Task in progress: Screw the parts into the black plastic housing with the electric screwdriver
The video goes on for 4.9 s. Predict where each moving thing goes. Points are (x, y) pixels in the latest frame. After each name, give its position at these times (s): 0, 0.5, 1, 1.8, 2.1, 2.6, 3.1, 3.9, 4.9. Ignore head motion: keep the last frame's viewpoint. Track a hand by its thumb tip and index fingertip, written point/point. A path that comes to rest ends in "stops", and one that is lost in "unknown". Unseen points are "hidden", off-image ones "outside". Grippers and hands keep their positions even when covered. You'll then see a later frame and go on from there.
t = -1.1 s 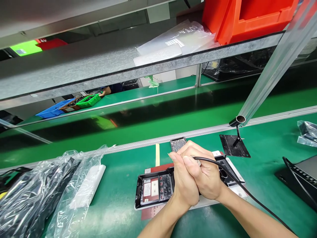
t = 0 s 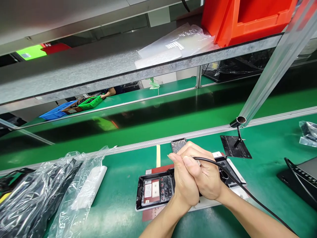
yellow-handled corded screwdriver tool: (196, 164) (196, 163) (193, 164) (186, 175) (187, 175) (184, 175) stops
left hand: (174, 154)/(201, 167) (173, 154)/(196, 165) (180, 159)/(205, 163) (192, 228)/(185, 192) (192, 223)/(185, 191) (191, 222)/(184, 190) (193, 221)/(185, 190) stops
right hand: (184, 156)/(178, 169) (184, 157)/(179, 170) (189, 152)/(172, 155) (192, 155)/(195, 174) (195, 155)/(198, 174) (192, 158)/(195, 177) stops

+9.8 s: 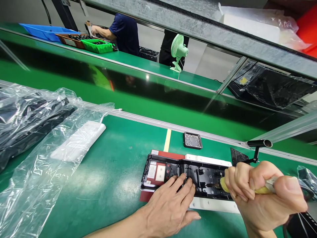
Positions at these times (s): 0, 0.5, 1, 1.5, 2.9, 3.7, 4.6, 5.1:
right hand: (286, 177)/(260, 193) (283, 174)/(259, 192) (285, 173)/(259, 193) (283, 172)/(257, 191) (282, 168)/(257, 189) (284, 171)/(259, 192) (281, 172)/(257, 192) (280, 173)/(257, 193)

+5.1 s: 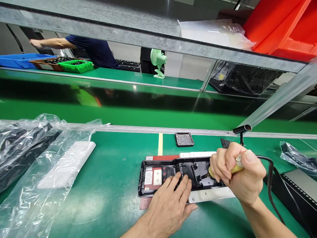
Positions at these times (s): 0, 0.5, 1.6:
yellow-handled corded screwdriver tool: (224, 169) (230, 166) (218, 153)
right hand: (244, 148)/(234, 170) (249, 151)/(247, 170) (227, 127)/(226, 149)

